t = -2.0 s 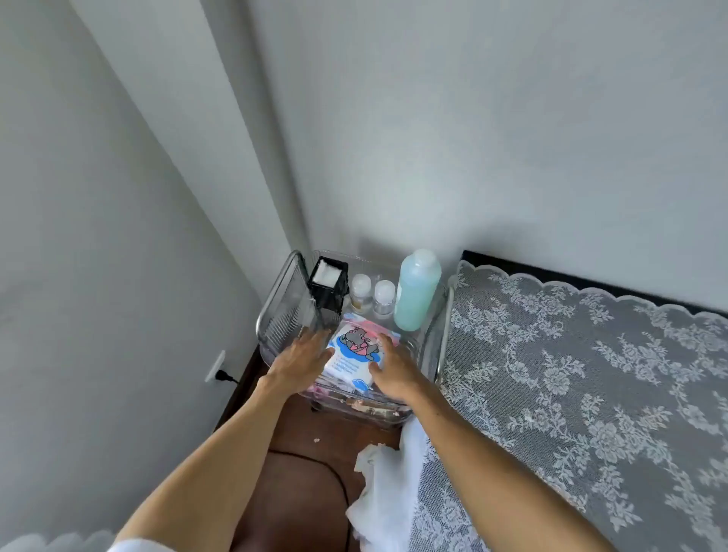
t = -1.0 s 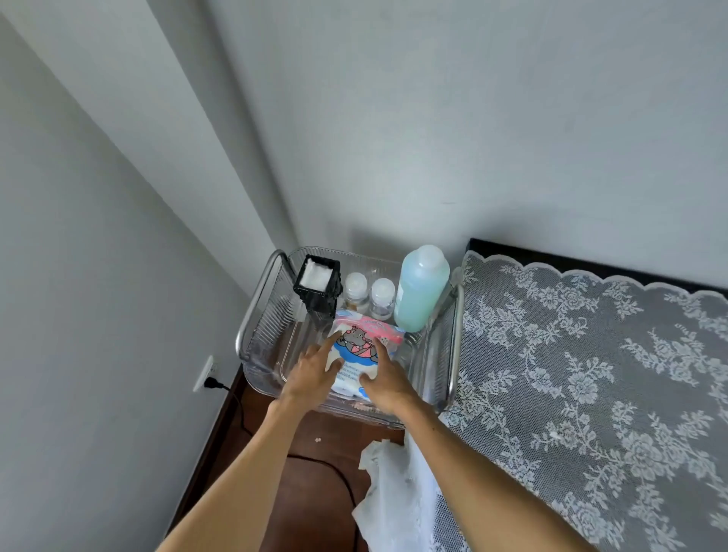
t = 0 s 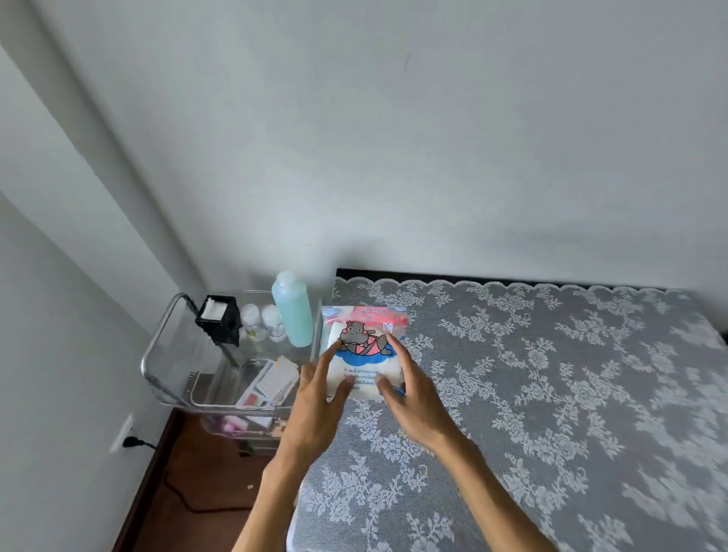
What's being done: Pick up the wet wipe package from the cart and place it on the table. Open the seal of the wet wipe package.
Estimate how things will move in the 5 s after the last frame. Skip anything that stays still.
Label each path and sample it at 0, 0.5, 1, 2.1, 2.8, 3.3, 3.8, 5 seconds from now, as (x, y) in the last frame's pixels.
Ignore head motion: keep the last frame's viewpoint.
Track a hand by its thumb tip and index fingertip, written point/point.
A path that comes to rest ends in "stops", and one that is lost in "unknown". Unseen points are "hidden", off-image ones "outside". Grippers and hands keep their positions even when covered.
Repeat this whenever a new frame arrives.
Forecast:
pink, white and blue wet wipe package: (364, 351) (519, 413) (551, 442) (556, 437) (582, 451) (576, 460) (591, 486) (585, 487)
left hand: (351, 376)/(340, 339) (518, 442)/(498, 407) (550, 471)/(530, 431) (514, 407)/(514, 409) (562, 450)/(548, 439) (547, 461)/(557, 462) (566, 472)/(567, 473) (551, 463)/(555, 457)
right hand: (377, 374)/(385, 330) (537, 434)/(538, 392) (566, 464)/(570, 422) (591, 408)/(587, 407) (620, 478)/(616, 446) (609, 467)/(593, 458) (608, 479)/(614, 477) (619, 497)/(597, 474)

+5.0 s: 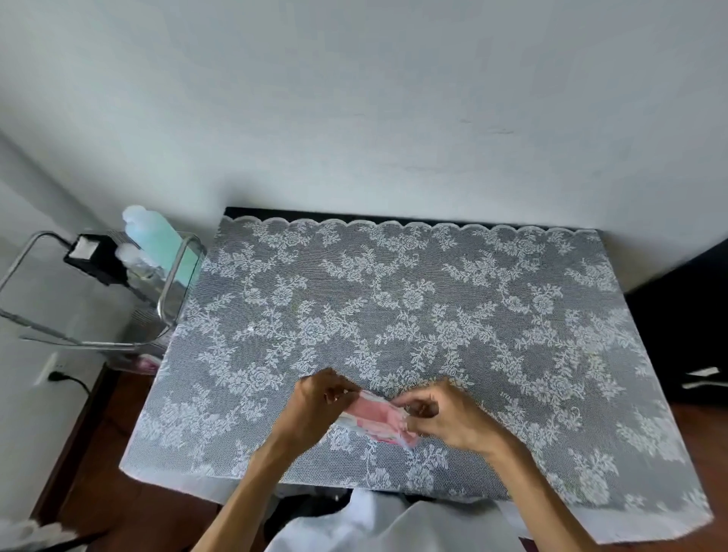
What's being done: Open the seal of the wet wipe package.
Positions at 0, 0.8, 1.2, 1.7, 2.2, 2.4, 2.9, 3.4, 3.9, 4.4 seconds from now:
left hand: (350, 394)/(356, 388) (364, 399)/(366, 391) (359, 413)/(356, 411) (358, 416)/(358, 416) (365, 429)/(359, 417) (369, 439)/(363, 429) (361, 426)/(350, 427) (359, 447)/(359, 425) (357, 428)/(351, 423) (357, 419)/(359, 417)
right hand: (403, 425)/(396, 405) (389, 408)/(391, 393) (367, 430)/(374, 402) (380, 427)/(387, 414) (400, 420)/(402, 405) (387, 429)/(387, 403) (368, 429)/(379, 419) (378, 422)/(381, 410) (367, 427)/(379, 418) (379, 414)/(381, 404)

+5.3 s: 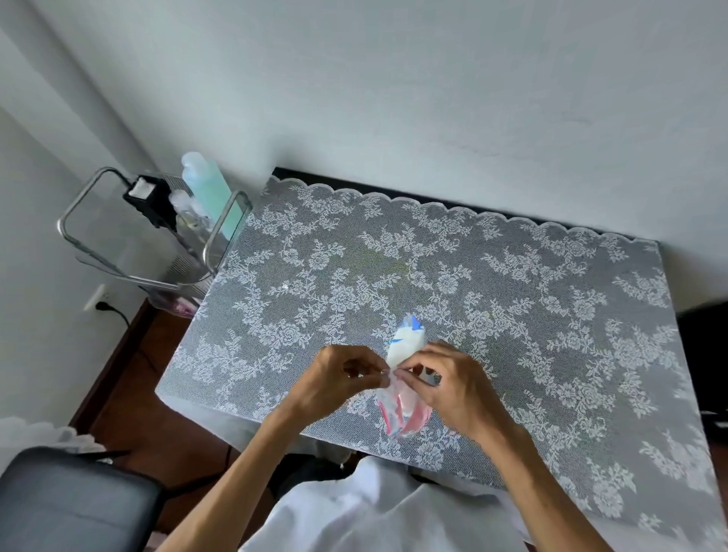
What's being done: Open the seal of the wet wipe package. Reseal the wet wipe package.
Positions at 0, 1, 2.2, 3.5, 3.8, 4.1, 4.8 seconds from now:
left hand: (389, 384)/(388, 373) (397, 366)/(399, 358) (397, 357)/(397, 353) (391, 387)/(388, 377) (390, 359)/(378, 359) (391, 357)/(380, 354) (388, 370)/(383, 362)
right hand: (401, 376)/(403, 364) (409, 370)/(414, 362) (413, 358)/(416, 350) (409, 374)/(420, 366) (408, 364)/(425, 362) (412, 363)/(417, 348) (400, 363)/(407, 358)

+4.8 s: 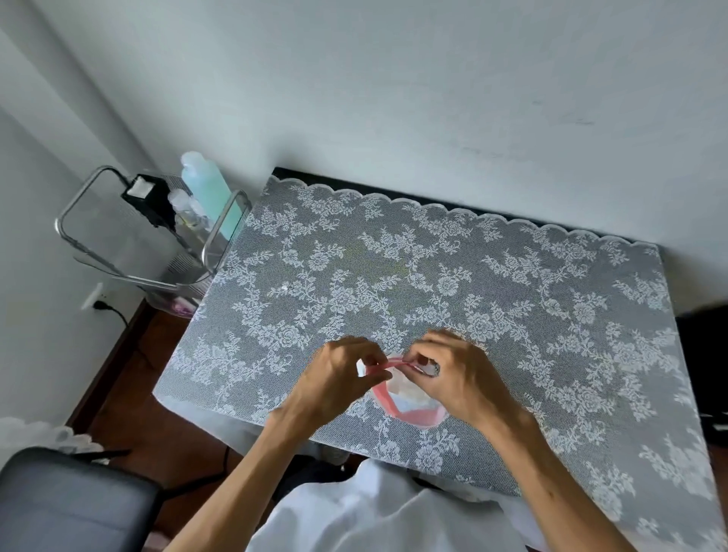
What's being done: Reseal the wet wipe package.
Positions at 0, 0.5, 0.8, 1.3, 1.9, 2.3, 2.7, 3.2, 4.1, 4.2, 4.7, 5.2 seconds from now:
pink, white and blue wet wipe package: (406, 395) (400, 392) (399, 392) (400, 391) (400, 395) (400, 390) (400, 382) (401, 383) (398, 378) stops
left hand: (388, 374)/(383, 365) (383, 354)/(377, 356) (379, 361)/(381, 356) (371, 352)/(377, 347) (374, 351)/(380, 349) (386, 347)/(385, 344) (376, 355)/(378, 354) (376, 356)/(378, 358) (374, 347)/(375, 346) (375, 350)/(377, 349) (374, 346)/(377, 346) (367, 347)/(371, 347)
right hand: (400, 367)/(408, 361) (405, 367)/(410, 364) (408, 365)/(412, 361) (399, 364)/(405, 359) (398, 356)/(415, 359) (401, 350)/(406, 344) (404, 356)/(406, 332) (407, 352)/(402, 327) (411, 345)/(411, 341) (412, 348)/(411, 342) (406, 350)/(409, 339) (421, 348)/(421, 346)

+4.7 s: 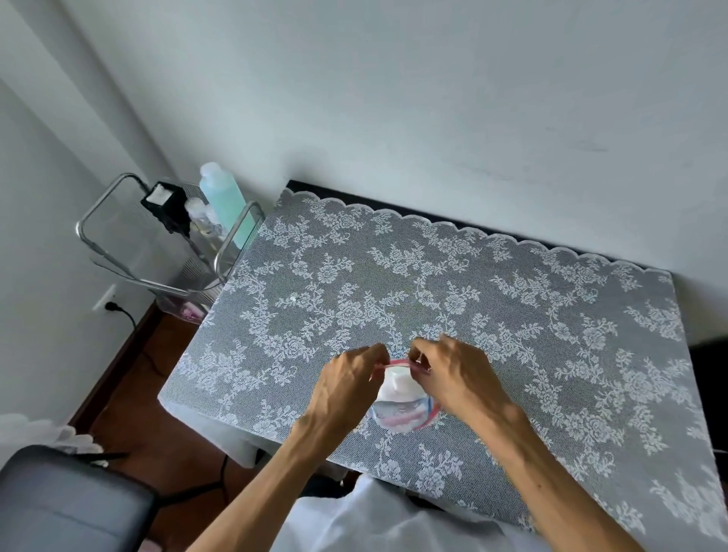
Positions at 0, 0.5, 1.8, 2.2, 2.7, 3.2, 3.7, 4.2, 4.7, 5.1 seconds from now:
pink, white and blue wet wipe package: (403, 396) (403, 392) (401, 391) (404, 383) (403, 386) (394, 377) (404, 372) (411, 371) (411, 371) (405, 373)
left hand: (380, 363)/(383, 363) (372, 363)/(377, 364) (368, 378)/(359, 370) (378, 358)/(379, 359) (372, 390)/(366, 380) (359, 357)/(365, 351) (362, 355)/(365, 347) (371, 358)/(369, 351) (374, 349)/(380, 335) (376, 357)/(377, 345)
right hand: (412, 368)/(415, 357) (427, 367)/(427, 365) (447, 385)/(452, 374) (441, 403)/(430, 370) (444, 402)/(438, 387) (462, 379)/(461, 364) (469, 372)/(466, 365) (467, 360)/(468, 352) (474, 366)/(466, 344) (423, 360)/(427, 334)

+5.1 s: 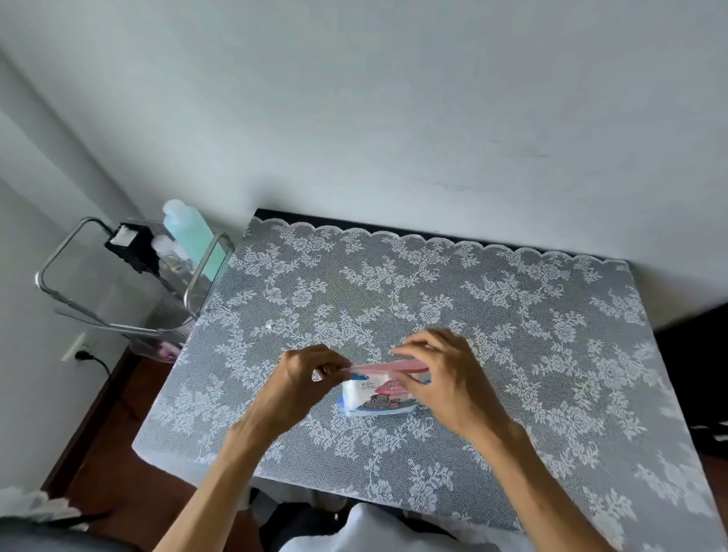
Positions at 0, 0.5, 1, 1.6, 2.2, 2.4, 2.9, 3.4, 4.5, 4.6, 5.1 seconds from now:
pink, white and blue wet wipe package: (381, 388) (362, 396) (359, 397) (359, 395) (354, 395) (354, 397) (357, 395) (362, 397) (369, 396) stops
left hand: (350, 376)/(351, 364) (338, 386)/(339, 372) (329, 379)/(330, 373) (332, 377)/(333, 372) (336, 376)/(335, 372) (336, 378)/(335, 374) (336, 379)/(334, 376) (343, 377)/(340, 377) (353, 378)/(349, 375) (356, 376)/(352, 371) (360, 373)/(358, 371)
right hand: (396, 373)/(399, 347) (356, 381)/(359, 364) (356, 376)/(359, 362) (357, 377)/(361, 364) (349, 376)/(355, 363) (348, 378)/(353, 366) (357, 375)/(363, 368) (368, 377)/(372, 371) (383, 378)/(386, 366) stops

